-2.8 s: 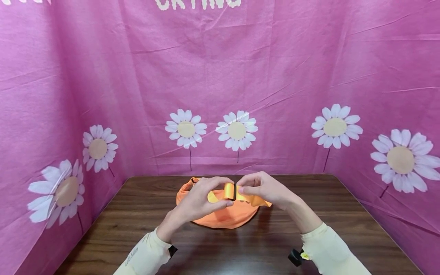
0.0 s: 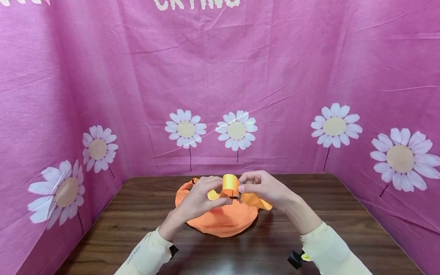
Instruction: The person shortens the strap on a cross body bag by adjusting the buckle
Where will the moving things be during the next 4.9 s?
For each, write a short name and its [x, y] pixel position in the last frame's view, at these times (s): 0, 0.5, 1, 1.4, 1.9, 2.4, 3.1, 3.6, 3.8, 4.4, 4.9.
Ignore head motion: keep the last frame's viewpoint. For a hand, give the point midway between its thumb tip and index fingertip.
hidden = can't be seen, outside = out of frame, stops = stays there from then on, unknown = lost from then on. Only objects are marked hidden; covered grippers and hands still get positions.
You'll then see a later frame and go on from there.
left hand: [236, 199] [227, 195] [222, 190] [235, 193] [232, 193] [235, 195] [232, 193] [235, 195] [232, 192] [233, 196] [235, 198]
right hand: [243, 192] [257, 178] [257, 178] [240, 192] [242, 195] [239, 195] [246, 192] [241, 194] [244, 192] [245, 192] [242, 195]

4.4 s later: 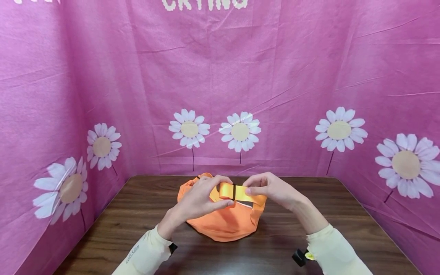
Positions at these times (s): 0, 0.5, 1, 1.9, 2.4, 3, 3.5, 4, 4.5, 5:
left hand: [237, 197] [239, 200] [236, 199] [240, 198] [237, 198] [228, 194] [240, 195] [241, 198] [238, 195] [238, 196]
right hand: [249, 194] [245, 196] [248, 195] [244, 197] [251, 187] [265, 178] [251, 188] [245, 196] [248, 195] [244, 194]

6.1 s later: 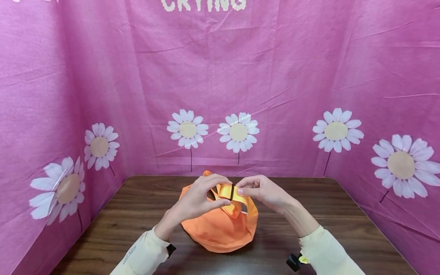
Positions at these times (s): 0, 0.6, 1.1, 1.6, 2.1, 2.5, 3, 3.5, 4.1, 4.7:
left hand: [235, 196] [230, 192] [235, 197] [231, 192] [231, 196] [237, 198] [240, 200] [234, 194] [225, 192] [237, 195]
right hand: [241, 195] [248, 190] [240, 195] [243, 190] [242, 194] [238, 196] [243, 193] [250, 186] [259, 177] [239, 191]

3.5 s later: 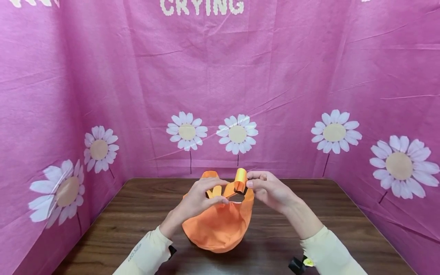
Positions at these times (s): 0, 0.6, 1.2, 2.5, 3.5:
left hand: [233, 196] [224, 194] [235, 196] [226, 186] [235, 202]
right hand: [249, 187] [257, 179] [238, 192] [239, 193] [236, 198]

